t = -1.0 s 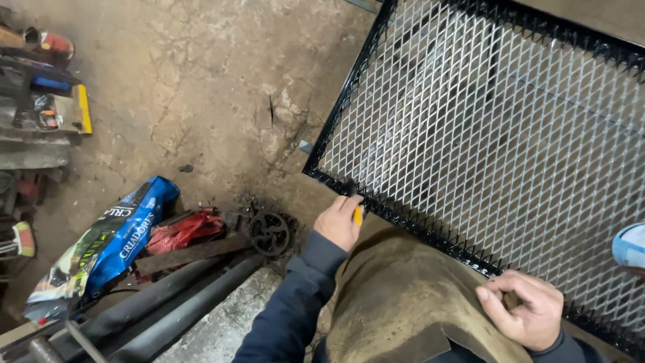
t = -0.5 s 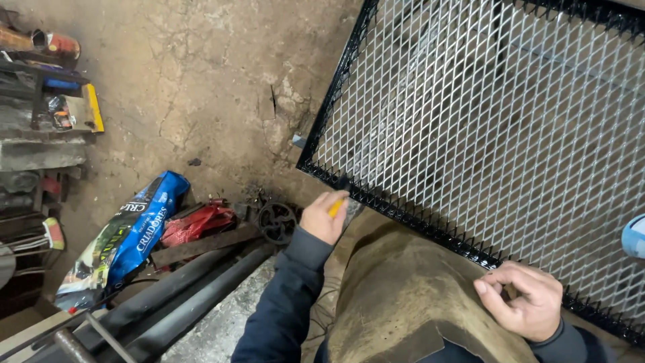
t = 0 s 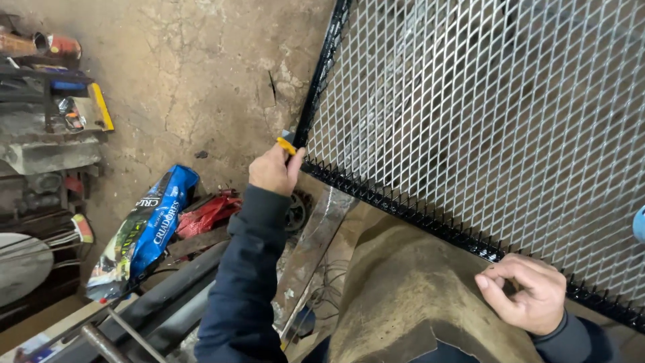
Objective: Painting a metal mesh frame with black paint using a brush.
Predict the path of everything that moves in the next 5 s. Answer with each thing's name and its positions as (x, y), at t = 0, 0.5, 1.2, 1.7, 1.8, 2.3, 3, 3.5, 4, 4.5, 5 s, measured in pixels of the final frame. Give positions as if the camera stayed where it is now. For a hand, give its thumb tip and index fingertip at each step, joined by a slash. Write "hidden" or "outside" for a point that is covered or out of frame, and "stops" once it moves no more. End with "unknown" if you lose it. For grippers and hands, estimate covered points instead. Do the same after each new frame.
yellow-handled paintbrush: (291, 150) (299, 150) (282, 140) (281, 154) (290, 156) (307, 162) (298, 173) (335, 205) (347, 192) (336, 189) (321, 202)
left hand: (303, 151)/(290, 154) (308, 152)/(294, 154) (292, 143)/(278, 148) (290, 152)/(278, 160) (296, 153)/(284, 161) (315, 161)/(300, 167) (306, 170)/(304, 167) (338, 195)/(333, 184) (348, 192)/(341, 176) (336, 192)/(329, 173) (324, 204)/(319, 187)

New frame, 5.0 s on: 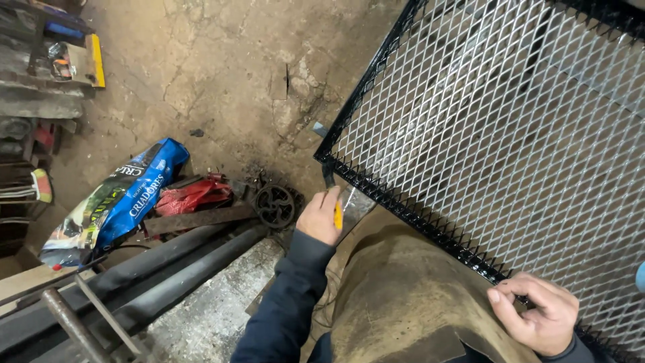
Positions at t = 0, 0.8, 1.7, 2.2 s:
yellow-handled paintbrush: (335, 199) (377, 217) (343, 185) (360, 188)
left hand: (337, 201)/(336, 183) (375, 212)/(377, 200) (342, 185)/(342, 174) (362, 192)/(362, 181)

